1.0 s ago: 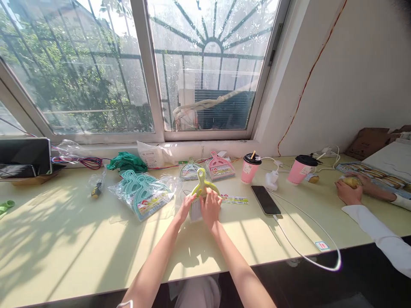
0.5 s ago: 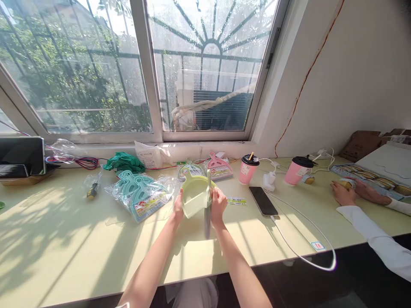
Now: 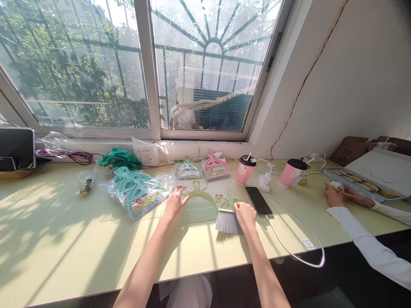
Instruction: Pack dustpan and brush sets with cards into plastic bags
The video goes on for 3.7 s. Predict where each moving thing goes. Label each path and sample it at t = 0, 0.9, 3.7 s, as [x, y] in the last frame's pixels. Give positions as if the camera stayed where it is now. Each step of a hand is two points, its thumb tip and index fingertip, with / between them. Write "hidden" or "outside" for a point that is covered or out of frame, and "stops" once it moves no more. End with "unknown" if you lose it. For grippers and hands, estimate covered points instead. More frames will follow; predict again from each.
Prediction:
lime green dustpan: [198, 205] [202, 192] hidden
small green brush with grey bristles: [229, 216] [203, 203] hidden
colourful printed card: [227, 200] [227, 200] [212, 194]
left hand: [189, 195]/[188, 190] [195, 193]/[198, 191] unknown
right hand: [237, 203]/[235, 210] [213, 193]/[211, 193] [205, 194]/[203, 188]

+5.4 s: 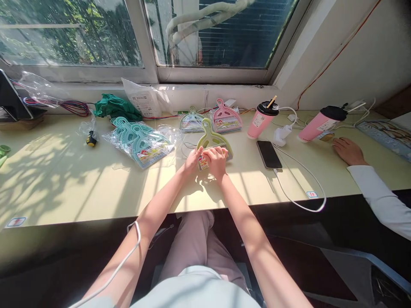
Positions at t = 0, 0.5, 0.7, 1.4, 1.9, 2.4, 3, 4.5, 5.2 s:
lime green dustpan: [213, 144] [213, 145] [205, 140] [211, 138] [205, 147] [197, 156] [201, 148] [192, 150] [198, 145]
small green brush with grey bristles: [211, 149] [214, 150] [206, 143] [212, 140] [207, 149] [200, 157] [203, 149] [195, 152] [199, 147]
colourful printed card: [205, 160] [211, 158] [209, 151] [214, 149] [210, 155] [205, 162] [205, 155] [200, 159] [203, 155]
clear plastic bag: hidden hidden [166, 140] [166, 140] [166, 141] [161, 140] [185, 127] [174, 132] [193, 140]
left hand: [203, 146]/[205, 153] [210, 158]/[210, 150] [205, 150]/[204, 144] [192, 141]/[195, 140] [178, 146]/[183, 143] [170, 142]/[172, 141] [192, 143]/[190, 141] [165, 135]/[183, 130] unknown
right hand: [203, 152]/[202, 155] [211, 147]/[215, 143] [223, 144]/[230, 143] [217, 148]/[220, 146] [211, 152]/[215, 150] [206, 157]/[209, 153] [207, 152]/[210, 149] [203, 156]/[202, 152] [205, 152]/[208, 149]

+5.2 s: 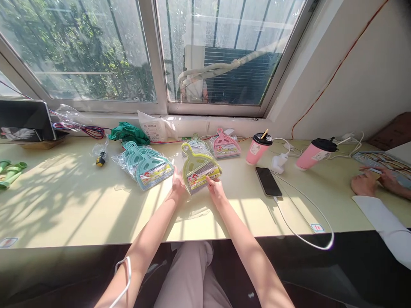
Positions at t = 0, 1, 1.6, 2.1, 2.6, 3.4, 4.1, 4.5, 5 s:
lime green dustpan: [199, 169] [207, 166] [212, 166] [207, 164] [209, 165] [209, 163] [208, 163] [208, 163] [207, 167]
small green brush with grey bristles: [200, 171] [209, 168] [213, 169] [208, 165] [210, 167] [210, 165] [209, 165] [209, 166] [208, 170]
colourful printed card: [204, 179] [211, 177] [215, 177] [211, 172] [212, 174] [213, 172] [211, 172] [211, 172] [210, 176]
clear plastic bag: [195, 164] [206, 170] [211, 170] [205, 167] [207, 168] [209, 167] [208, 169] [208, 169] [207, 173]
right hand: [205, 176]/[209, 173] [220, 172]/[218, 171] [223, 172]/[223, 173] [214, 174]/[218, 171] [214, 174]/[218, 171] stops

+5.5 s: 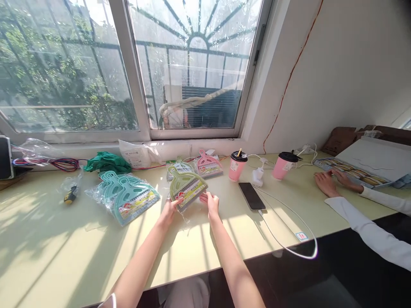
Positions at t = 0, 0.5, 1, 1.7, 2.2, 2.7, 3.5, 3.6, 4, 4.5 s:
lime green dustpan: [186, 187] [181, 190] [182, 191] [188, 187] [190, 192] [193, 183] [191, 184] [191, 184] [192, 184] [131, 197]
small green brush with grey bristles: [187, 188] [182, 192] [183, 193] [190, 190] [190, 195] [193, 185] [191, 186] [191, 187] [192, 186] [132, 198]
colourful printed card: [190, 194] [183, 196] [184, 198] [190, 198] [191, 202] [192, 193] [192, 194] [191, 195] [193, 194] [134, 204]
clear plastic bag: [186, 192] [181, 195] [181, 197] [189, 194] [189, 198] [193, 187] [192, 188] [191, 189] [193, 188] [133, 200]
left hand: [185, 198]/[183, 192] [174, 199]/[176, 195] [175, 203]/[174, 197] [186, 203]/[184, 197] [182, 205]/[181, 195] [184, 192]/[180, 187] [188, 195]/[184, 192] [188, 195]/[184, 192] [186, 197]/[182, 193] [126, 202]/[114, 206]
right hand: [205, 189]/[203, 191] [200, 196]/[196, 191] [197, 195]/[197, 199] [208, 191]/[206, 190] [203, 196]/[204, 195] [206, 192]/[205, 190] [202, 191]/[203, 190] [199, 194]/[204, 189] [196, 196]/[205, 188] [195, 195]/[198, 192]

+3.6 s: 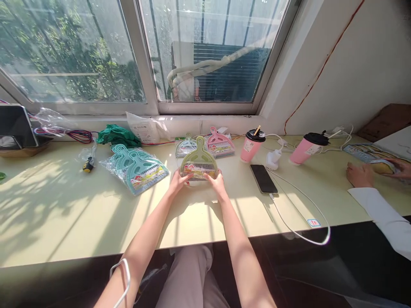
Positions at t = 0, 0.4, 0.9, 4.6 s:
lime green dustpan: [199, 163] [200, 162] [141, 170] [153, 165]
small green brush with grey bristles: [199, 165] [201, 165] [142, 172] [155, 166]
colourful printed card: [199, 173] [201, 172] [144, 177] [157, 171]
clear plastic bag: [199, 167] [201, 166] [143, 173] [155, 167]
left hand: [195, 173]/[191, 169] [193, 175]/[190, 171] [135, 175]/[125, 178] unknown
right hand: [207, 172]/[212, 168] [203, 174]/[213, 167] [203, 173]/[206, 170] [203, 175]/[199, 174]

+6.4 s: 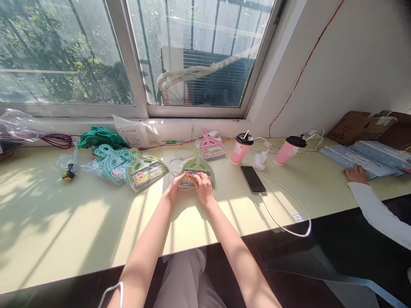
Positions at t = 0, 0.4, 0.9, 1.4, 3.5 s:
green dustpan and brush set with card: [196, 172] [192, 173] [187, 169] [185, 166] [186, 176]
left hand: [188, 172]/[190, 173] [184, 170]/[188, 173] [178, 172]/[179, 169] [179, 169]/[176, 165] [154, 162]/[157, 162]
right hand: [194, 180]/[190, 176] [196, 182]/[193, 183] [194, 184]/[191, 189] [190, 182]/[187, 185] [196, 180]/[198, 179]

